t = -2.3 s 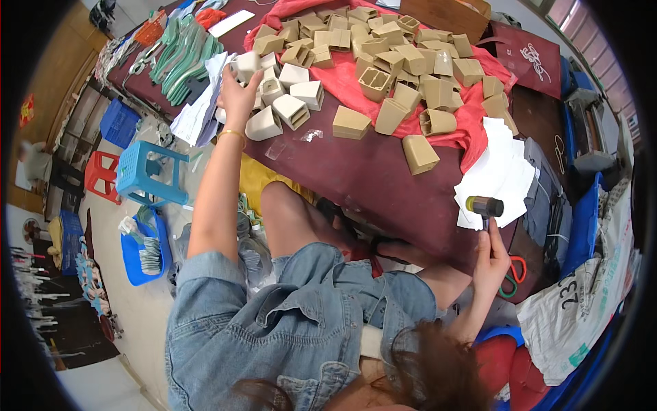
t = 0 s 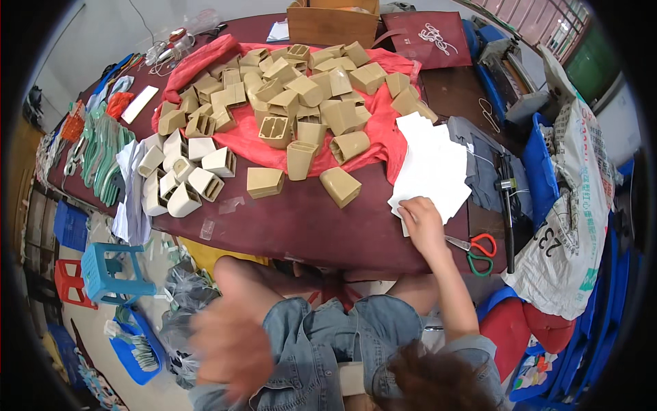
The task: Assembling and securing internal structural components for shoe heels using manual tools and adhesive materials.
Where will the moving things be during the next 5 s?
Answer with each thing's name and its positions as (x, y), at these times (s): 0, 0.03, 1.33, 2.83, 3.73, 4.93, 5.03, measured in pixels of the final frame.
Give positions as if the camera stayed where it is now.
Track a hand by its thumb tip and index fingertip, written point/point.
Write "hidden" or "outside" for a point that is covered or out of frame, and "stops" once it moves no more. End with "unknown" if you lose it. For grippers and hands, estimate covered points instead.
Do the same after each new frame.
curved white covering sheet: (419, 199) (421, 199) (304, 261) (190, 284) (173, 286) (257, 285) (244, 289)
left hand: (282, 324)/(282, 324) (304, 315)/(305, 317) (285, 254)/(316, 247) (163, 296)/(176, 270) (146, 300)/(154, 276) (221, 294)/(225, 267) (214, 299)/(225, 268)
right hand: (413, 210)/(416, 204) (404, 210)/(406, 205) (339, 313)/(339, 311) (274, 282)/(279, 284) (286, 293)/(280, 282) (281, 267)/(274, 215) (292, 243)/(293, 197)

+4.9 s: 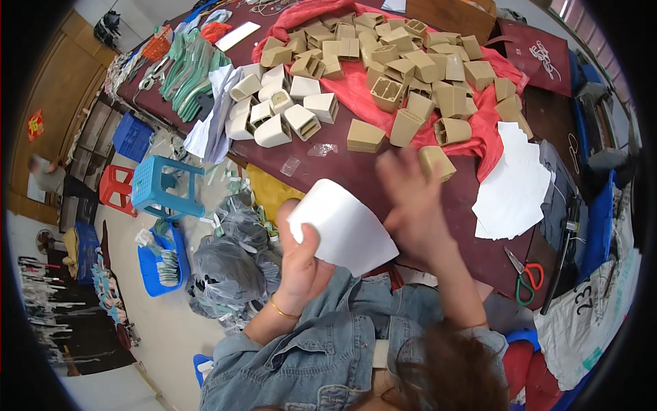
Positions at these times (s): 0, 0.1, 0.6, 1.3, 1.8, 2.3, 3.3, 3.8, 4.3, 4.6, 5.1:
curved white covering sheet: (342, 227) (330, 226) (328, 220) (331, 221) (419, 198) (400, 274) (382, 210) (486, 214) (429, 164) (415, 171) (402, 202)
tan plastic shoe heel: (275, 58) (275, 58) (275, 58) (275, 58) (275, 58) (275, 58) (245, 33) (250, 138) (332, 200) (354, 232) (358, 253)
left hand: (304, 223)/(315, 200) (296, 225)/(316, 200) (277, 214)/(305, 194) (307, 224)/(327, 202) (267, 218)/(377, 205) (263, 108)/(266, 94) (226, 33)/(266, 23) (254, 141)/(285, 122) (323, 202)/(362, 207) (329, 220)/(344, 220) (365, 261)/(351, 238)
right hand: (375, 217)/(384, 167) (397, 197)/(408, 156) (386, 204)/(403, 169) (417, 180)/(428, 149) (399, 227)/(395, 207) (388, 260)/(376, 257) (395, 207)/(376, 199) (470, 189)/(473, 199) (393, 145)/(395, 103) (387, 167)/(387, 130) (364, 205)/(371, 180)

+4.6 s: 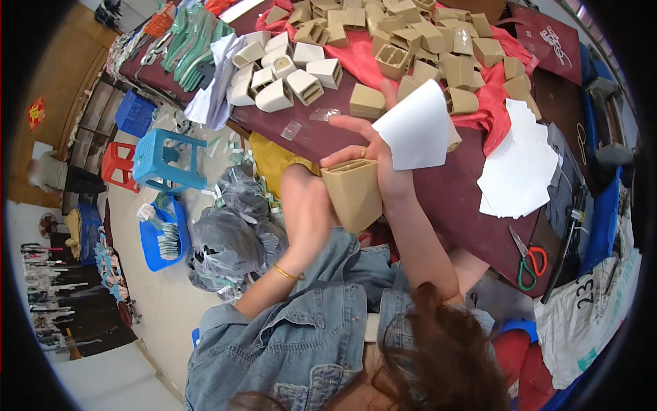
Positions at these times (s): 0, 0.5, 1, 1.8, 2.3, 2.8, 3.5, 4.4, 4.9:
curved white covering sheet: (418, 127) (404, 164) (527, 145) (523, 180) (484, 140) (517, 212) (349, 123) (225, 159) (260, 99)
tan plastic shoe heel: (353, 193) (357, 217) (349, 73) (358, 39) (384, 195) (373, 59) stops
left hand: (326, 178)/(343, 179) (365, 224)/(350, 199) (341, 54)/(336, 51) (353, 28)/(327, 29) (352, 177)/(373, 157) (380, 46)/(360, 27) (321, 82)/(343, 92) (190, 162)/(207, 146) (216, 104)/(235, 87)
right hand: (388, 120)/(389, 87) (364, 165)/(373, 141) (528, 173)/(519, 142) (508, 180)/(518, 160) (507, 163)/(490, 135) (518, 193)/(516, 202) (348, 233)/(354, 216) (358, 243)/(353, 225) (362, 131)/(312, 156)

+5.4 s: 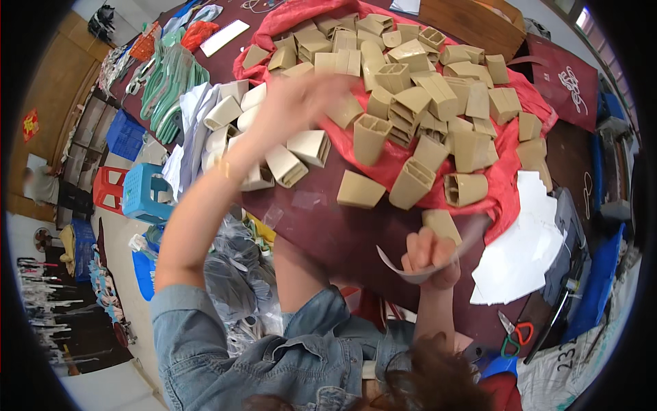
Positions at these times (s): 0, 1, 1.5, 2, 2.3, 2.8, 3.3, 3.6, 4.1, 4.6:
curved white covering sheet: (429, 269) (424, 262) (485, 321) (474, 338) (458, 311) (444, 317) (444, 315) (427, 313) (388, 315) (372, 316)
tan plastic shoe heel: (282, 58) (211, 1) (310, 250) (335, 282) (362, 295) (357, 287) (359, 291) (356, 282) (317, 270) (335, 287)
left hand: (320, 106)/(336, 86) (206, 10)/(206, 6) (300, 232)/(336, 221) (315, 273)/(363, 267) (324, 288)/(369, 277) (291, 296)/(353, 270) (294, 296)/(356, 272) (368, 305)/(352, 270) (347, 313)/(299, 263) (330, 344)/(340, 270)
right hand: (444, 263)/(430, 249) (424, 263)/(403, 271) (492, 290)/(488, 302) (478, 320)/(471, 316) (444, 315)/(436, 301) (396, 316)/(405, 306) (396, 312)/(403, 304) (391, 301)/(411, 282) (433, 328)/(445, 318) (439, 262)/(418, 265)

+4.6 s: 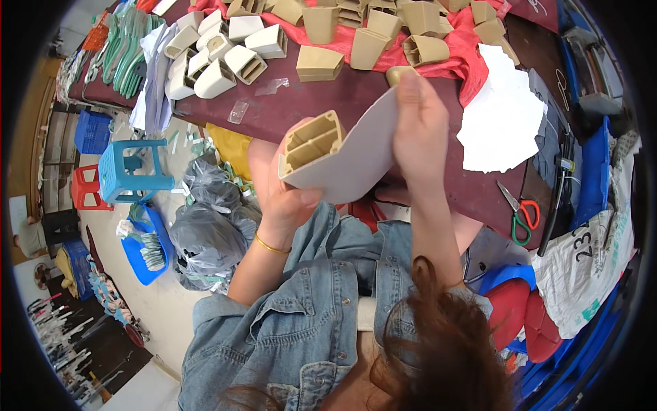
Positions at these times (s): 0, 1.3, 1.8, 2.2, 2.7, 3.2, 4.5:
curved white covering sheet: (357, 156) (372, 173) (358, 185) (386, 140) (371, 138) stops
tan plastic shoe heel: (313, 152) (343, 162) (339, 175) (363, 147) (371, 139) stops
left hand: (313, 194)/(312, 121) (359, 197)/(344, 128) (331, 211)/(351, 139) (291, 111)/(362, 114) (357, 159)/(348, 143) (353, 150)/(350, 145) (371, 151)/(368, 124)
right hand: (411, 71)/(394, 98) (388, 95)/(399, 127) (363, 104)/(354, 148) (394, 139)/(398, 139) (375, 150)/(383, 147) (372, 144)/(381, 147) (359, 166)/(375, 118)

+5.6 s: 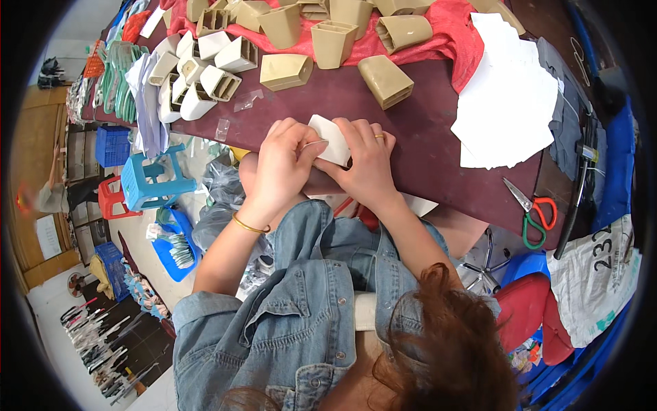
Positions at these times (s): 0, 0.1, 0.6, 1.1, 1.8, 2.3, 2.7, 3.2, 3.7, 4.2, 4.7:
curved white covering sheet: (331, 141) (329, 141) (328, 141) (333, 139) (315, 187) (314, 214) (311, 226) (331, 181) (326, 127) (340, 141) (334, 145)
tan plastic shoe heel: (331, 141) (329, 141) (328, 141) (333, 139) (315, 187) (314, 209) (313, 218) (327, 181) (326, 125) (340, 139) (333, 142)
left hand: (322, 149)/(311, 146) (320, 142)/(311, 142) (310, 139)/(302, 137) (309, 132)/(293, 126) (314, 203)/(295, 155) (296, 213)/(323, 173) (257, 196)/(320, 167) (279, 147)/(308, 134) (316, 127)/(320, 101) (330, 139)/(336, 118) (337, 141)/(322, 102)
right hand: (320, 162)/(337, 124) (319, 162)/(335, 124) (323, 163)/(335, 123) (328, 162)/(341, 121) (327, 182)/(309, 153) (346, 250)/(318, 158) (312, 261)/(300, 186) (340, 196)/(327, 151) (325, 127)/(336, 88) (362, 115)/(352, 109) (326, 122)/(334, 118)

